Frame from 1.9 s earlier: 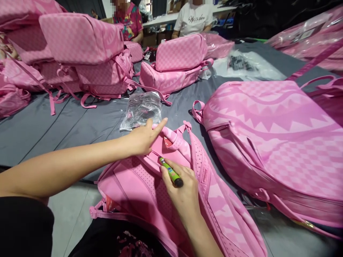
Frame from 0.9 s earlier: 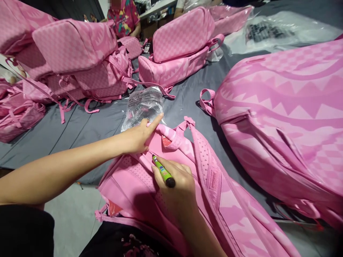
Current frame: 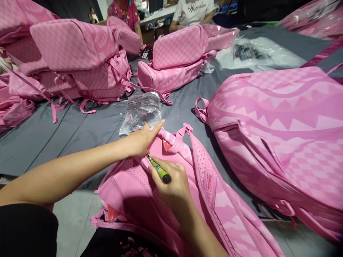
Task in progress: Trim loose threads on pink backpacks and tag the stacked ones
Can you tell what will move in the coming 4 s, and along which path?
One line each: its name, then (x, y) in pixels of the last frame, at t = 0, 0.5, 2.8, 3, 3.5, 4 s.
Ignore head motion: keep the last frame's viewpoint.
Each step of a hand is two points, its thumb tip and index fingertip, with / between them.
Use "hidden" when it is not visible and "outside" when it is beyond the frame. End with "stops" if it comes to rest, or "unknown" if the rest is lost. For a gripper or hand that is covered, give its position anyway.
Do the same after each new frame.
green pen-shaped thread trimmer: (160, 170) (161, 170) hidden (171, 178) (181, 205) (184, 159)
pink backpack: (180, 196) (176, 202) hidden hidden hidden (119, 234)
black card tag: hidden hidden (111, 122) (125, 148) (149, 178) (164, 154)
left hand: (146, 150)/(163, 122) (146, 153)/(163, 122) (101, 115)/(113, 120) (108, 131)/(119, 138) (134, 195)/(141, 198) (133, 164)/(133, 141)

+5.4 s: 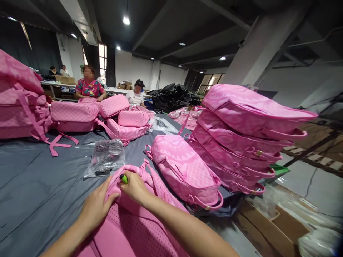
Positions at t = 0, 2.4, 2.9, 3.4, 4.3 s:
green pen-shaped thread trimmer: (124, 178) (170, 163) (184, 167) (200, 237) (150, 223)
pink backpack: (137, 218) hidden (72, 100) stops
pink backpack: (182, 168) (166, 150) (175, 161) (150, 235) (115, 256)
right hand: (121, 184)/(120, 181) (171, 162)/(168, 157) (184, 169)/(181, 167) (191, 224)/(187, 216) (152, 224)/(154, 209)

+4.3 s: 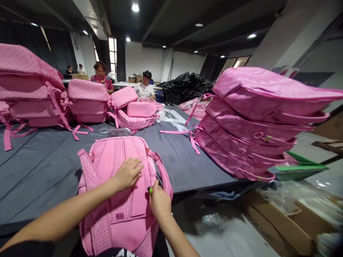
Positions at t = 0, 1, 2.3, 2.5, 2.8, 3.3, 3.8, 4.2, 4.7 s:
green pen-shaped thread trimmer: (151, 190) (158, 169) (155, 169) (154, 171) (154, 172) (159, 175) (140, 183) (147, 189) (147, 183)
pink backpack: (121, 193) (118, 181) (118, 183) (120, 184) (118, 180) (125, 207) (131, 198) (133, 204) (131, 196)
left hand: (137, 172)/(139, 167) (140, 169)/(138, 163) (140, 166)/(139, 168) (139, 164)/(138, 167) (132, 166)/(131, 170) (142, 185)/(134, 185) (127, 167)/(132, 146) (136, 171)/(143, 147) (136, 163)/(144, 147)
right hand: (152, 190)/(155, 181) (157, 162)/(152, 165) (146, 166)/(148, 171) (146, 166)/(149, 171) (144, 168)/(146, 173) (147, 175)/(152, 177) (136, 179)/(134, 168) (142, 185)/(137, 177) (143, 177)/(142, 168)

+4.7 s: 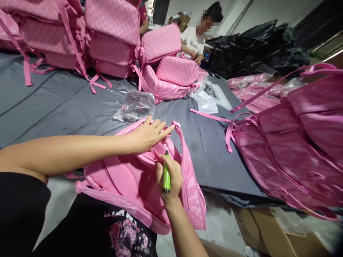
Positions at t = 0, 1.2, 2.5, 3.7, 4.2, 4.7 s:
green pen-shaped thread trimmer: (167, 173) (168, 144) (162, 157) (151, 154) (154, 154) (141, 147)
pink backpack: (142, 177) (146, 176) (143, 173) (150, 182) (151, 178) (146, 172)
left hand: (156, 142)/(174, 127) (156, 146)/(173, 125) (157, 140)/(167, 126) (137, 137)/(158, 119) (132, 135)/(155, 116) (124, 133)/(135, 107)
right hand: (162, 164)/(166, 154) (160, 147)/(169, 132) (159, 157)/(155, 154) (147, 154)/(146, 146) (149, 153)/(147, 146) (136, 146)/(134, 139)

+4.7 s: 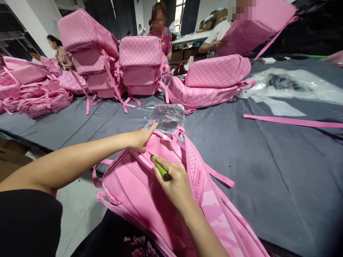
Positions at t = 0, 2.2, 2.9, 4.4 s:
green pen-shaped thread trimmer: (161, 168) hidden (178, 136) (149, 172)
pink backpack: (169, 200) (157, 182) (163, 178) (162, 200)
left hand: (144, 151)/(155, 124) (126, 163)/(143, 147) (130, 157)/(146, 140) (125, 166)/(125, 143)
right hand: (155, 167)/(152, 159) (174, 138)/(167, 136) (162, 136)/(161, 137) (150, 171)/(150, 174)

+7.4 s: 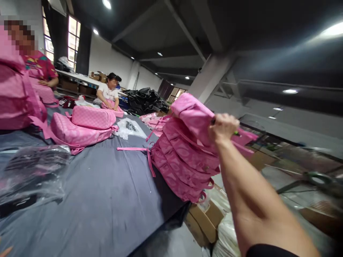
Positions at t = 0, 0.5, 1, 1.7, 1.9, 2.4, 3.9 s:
green pen-shaped thread trimmer: (235, 131) (216, 205) outside outside outside outside outside
pink backpack: (201, 119) (203, 162) hidden hidden hidden outside outside

